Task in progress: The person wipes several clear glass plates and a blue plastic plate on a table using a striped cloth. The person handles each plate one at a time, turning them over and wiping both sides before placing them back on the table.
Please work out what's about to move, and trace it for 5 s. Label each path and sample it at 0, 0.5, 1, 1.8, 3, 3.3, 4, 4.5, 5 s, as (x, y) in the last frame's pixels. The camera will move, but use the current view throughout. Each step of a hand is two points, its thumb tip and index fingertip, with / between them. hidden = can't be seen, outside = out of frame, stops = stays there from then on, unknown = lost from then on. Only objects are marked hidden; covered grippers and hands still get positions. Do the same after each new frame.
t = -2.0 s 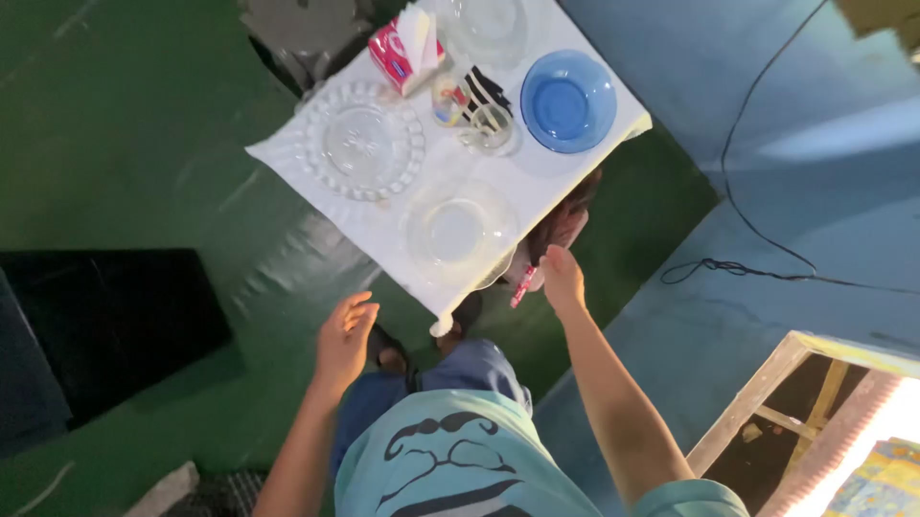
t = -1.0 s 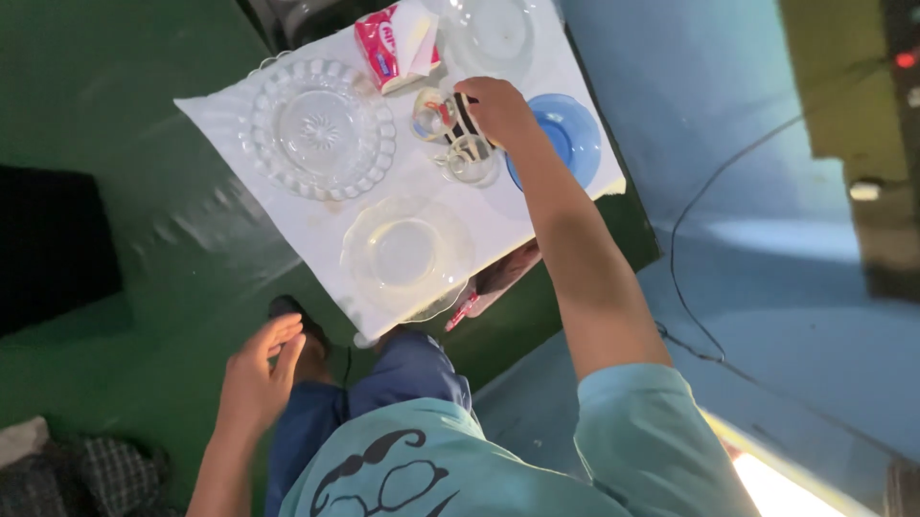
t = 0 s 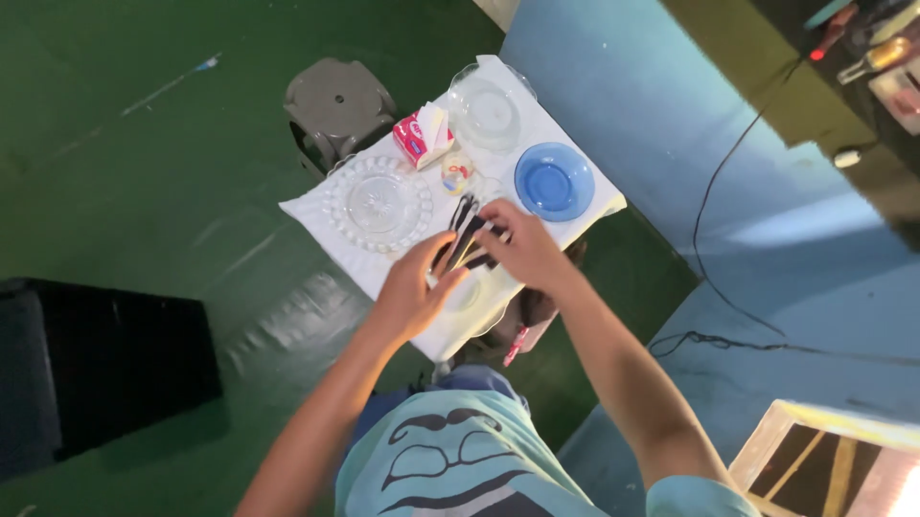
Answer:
black and white striped cloth: (469, 238) (413, 348) (443, 378) (553, 302) (435, 261) (416, 261) (448, 273) (400, 269) (379, 284)
clear glass plate with wavy rim: (463, 290) (463, 290) (463, 290) (477, 297) (443, 273) (429, 282) (392, 276) (395, 286) (412, 285)
left hand: (465, 271)/(453, 233) (397, 360)/(405, 342) (435, 361)/(436, 344) (421, 315)/(417, 303) (394, 276)/(415, 278) (370, 278)/(398, 294) (329, 275)/(383, 275) (344, 280)/(390, 281) (348, 284)/(376, 300)
right hand: (480, 233)/(480, 213) (401, 380)/(416, 308) (427, 381)/(433, 356) (559, 305)/(563, 293) (420, 296)/(426, 260) (397, 294)/(404, 250) (440, 290)/(448, 253) (389, 296)/(389, 253) (380, 323)/(371, 282)

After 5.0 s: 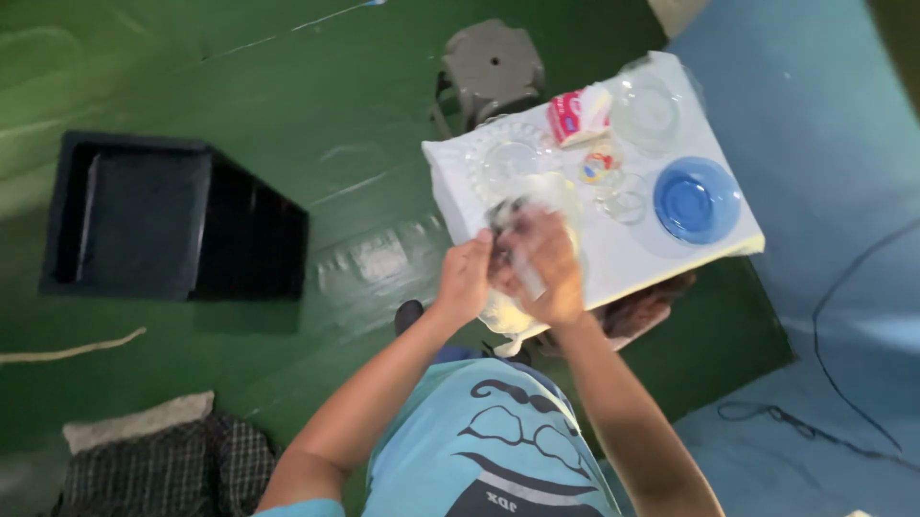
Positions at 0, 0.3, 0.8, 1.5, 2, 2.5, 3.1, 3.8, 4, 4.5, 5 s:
black and white striped cloth: (513, 241) (481, 235) (448, 238) (505, 243) (558, 211) (603, 263) (643, 249) (629, 219) (569, 258) (588, 284) (620, 266)
clear glass plate with wavy rim: (529, 256) (487, 234) (458, 238) (489, 213) (557, 237) (584, 287) (567, 264) (588, 286) (602, 271) (614, 271) (603, 274)
left hand: (473, 234)/(491, 258) (438, 226)/(471, 251) (414, 238)/(448, 264) (436, 215)/(474, 213) (514, 229)/(530, 237) (512, 322)/(553, 306) (493, 260)/(518, 216) (530, 234)/(553, 223) (548, 231)/(562, 219) (556, 233)/(574, 221) (549, 241)/(565, 219)
right hand: (502, 277)/(507, 237) (476, 274)/(477, 230) (444, 281)/(433, 241) (481, 275)/(495, 235) (538, 238)/(548, 202) (697, 262)/(614, 230) (617, 269)/(656, 239) (596, 232)/(629, 201) (541, 286)/(562, 240) (570, 302)/(585, 269) (611, 288)/(634, 259)

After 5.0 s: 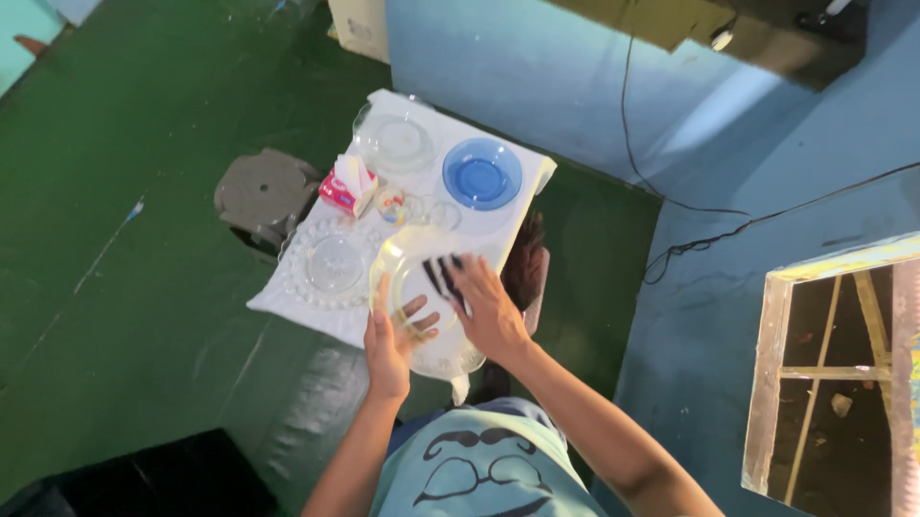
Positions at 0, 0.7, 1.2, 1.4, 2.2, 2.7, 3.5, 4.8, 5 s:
black and white striped cloth: (446, 280) (399, 266) (431, 309) (392, 353) (408, 301) (431, 315) (417, 286) (394, 309) (426, 283)
clear glass plate with wavy rim: (433, 302) (423, 326) (395, 312) (419, 320) (432, 350) (390, 331) (401, 350) (428, 329) (413, 319)
left hand: (375, 312)/(383, 279) (343, 337)/(362, 298) (342, 338)/(337, 304) (362, 338)/(374, 317) (364, 360)/(374, 327) (335, 356)/(333, 321) (336, 369)/(345, 333) (365, 335)/(371, 305) (350, 332)/(361, 298)
right hand: (455, 299)/(449, 268) (398, 288)/(387, 259) (434, 330)/(429, 302) (394, 374)/(379, 339) (404, 321)/(396, 292) (436, 341)/(421, 310) (418, 316)/(405, 278) (396, 348)/(377, 301) (424, 310)/(416, 276)

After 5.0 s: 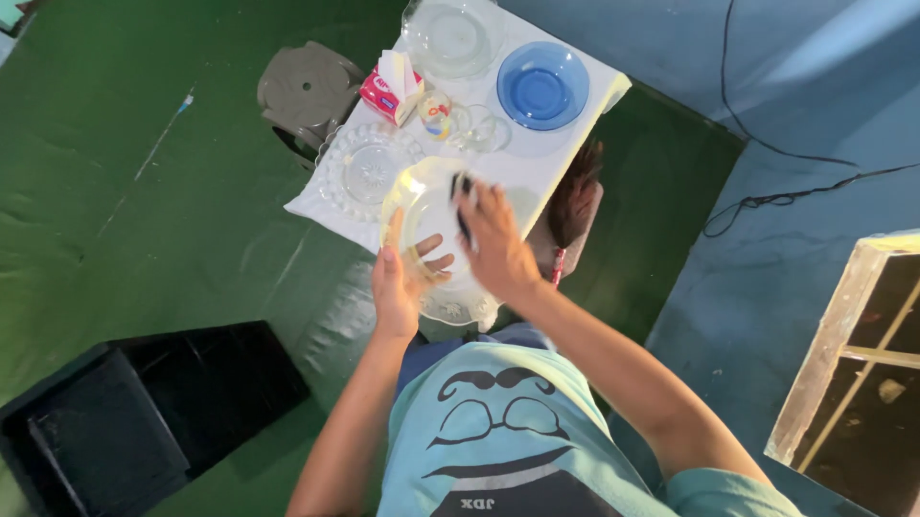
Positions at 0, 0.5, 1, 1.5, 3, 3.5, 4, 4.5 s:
black and white striped cloth: (466, 205) (455, 228) (454, 236) (450, 254) (469, 202) (420, 243) (412, 236) (429, 181)
clear glass plate with wavy rim: (448, 241) (442, 240) (441, 236) (448, 229) (442, 283) (410, 245) (429, 250) (402, 249)
left hand: (381, 247)/(396, 213) (377, 247)/(391, 213) (378, 242)/(394, 212) (400, 231)/(407, 202) (428, 309)/(427, 308) (355, 255)/(397, 254) (364, 274)/(410, 290) (331, 274)/(396, 265)
right hand: (461, 234)/(457, 196) (446, 252)/(439, 216) (448, 264)/(444, 232) (455, 283)/(443, 250) (468, 228)/(464, 185) (416, 279)/(412, 232) (407, 283)/(392, 231) (428, 212)/(448, 156)

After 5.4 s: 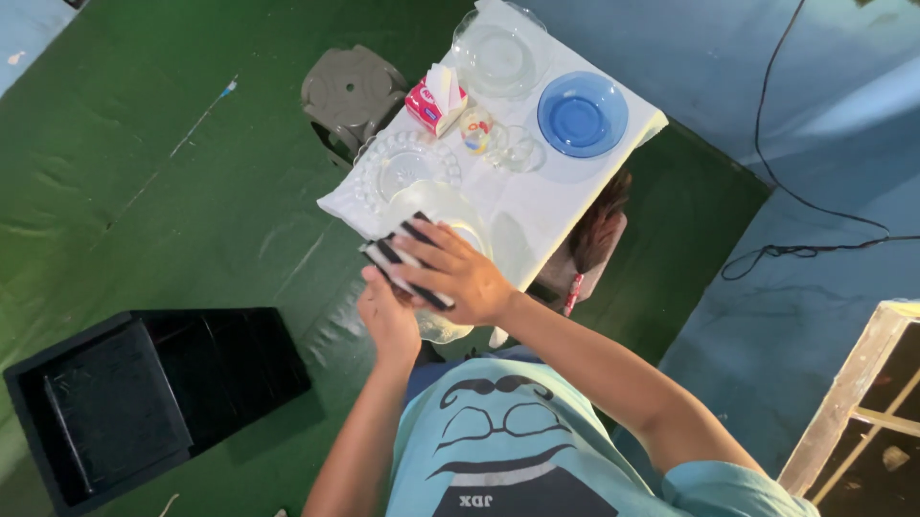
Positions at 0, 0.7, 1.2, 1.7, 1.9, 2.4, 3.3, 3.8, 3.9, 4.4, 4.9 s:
black and white striped cloth: (405, 260) (424, 258) (477, 227) (448, 231) (479, 208) (483, 243) (600, 239) (616, 237) (637, 225) (505, 259) (456, 278)
clear glass plate with wavy rim: (436, 261) (450, 277) (446, 270) (462, 273) (471, 273) (471, 246) (577, 271) (550, 262) (542, 266) (534, 284) (476, 257)
left hand: (365, 271)/(401, 279) (397, 274)/(434, 297) (385, 264)/(433, 276) (408, 267)/(437, 290) (415, 254)/(462, 276) (421, 230)/(454, 253) (535, 321)/(547, 297) (497, 279)/(490, 235) (491, 285)/(483, 249) (483, 287)/(481, 268) (416, 266)/(426, 248)
right hand: (405, 308)/(388, 270) (416, 303)/(403, 261) (477, 251)/(480, 214) (434, 269)/(434, 226) (472, 225)/(472, 190) (472, 286)/(477, 245) (658, 204)/(588, 210) (604, 242)/(616, 221) (629, 243)/(643, 213) (509, 291)/(497, 244) (456, 314)/(438, 281)

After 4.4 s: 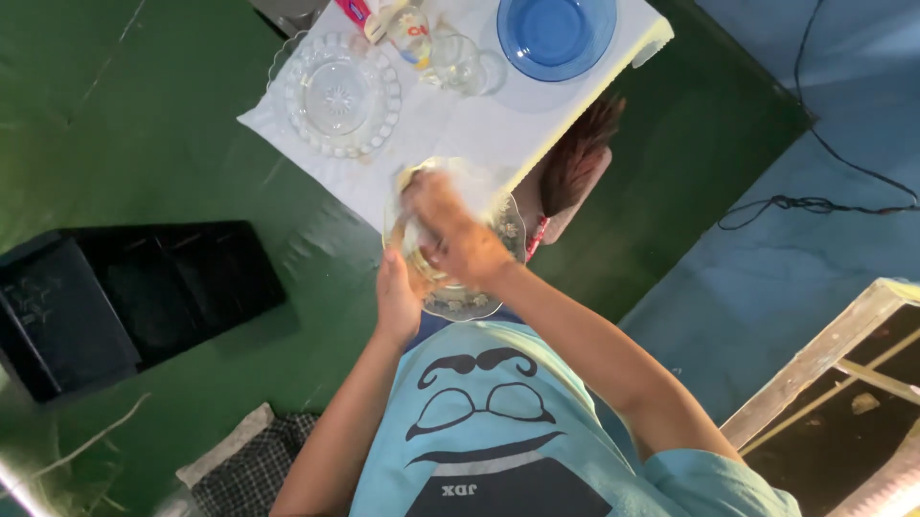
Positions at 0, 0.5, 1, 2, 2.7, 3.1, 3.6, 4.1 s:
black and white striped cloth: (423, 210) (352, 233) (331, 209) (450, 149) (464, 83) (465, 87) (356, 166) (349, 204)
clear glass plate with wavy rim: (454, 240) (386, 206) (357, 171) (435, 220) (465, 192) (441, 185) (414, 200) (386, 183)
left hand: (386, 244)/(401, 216) (309, 216)/(334, 189) (286, 180)/(309, 160) (350, 224)/(380, 177) (341, 173)/(398, 116) (321, 170)/(378, 112) (333, 191)/(367, 161) (300, 178)/(328, 145)
right hand: (428, 245)/(409, 193) (350, 275)/(331, 235) (328, 241)/(319, 208) (436, 185)/(433, 140) (437, 126)/(432, 64) (440, 133)/(437, 69) (343, 213)/(327, 166) (343, 244)/(327, 201)

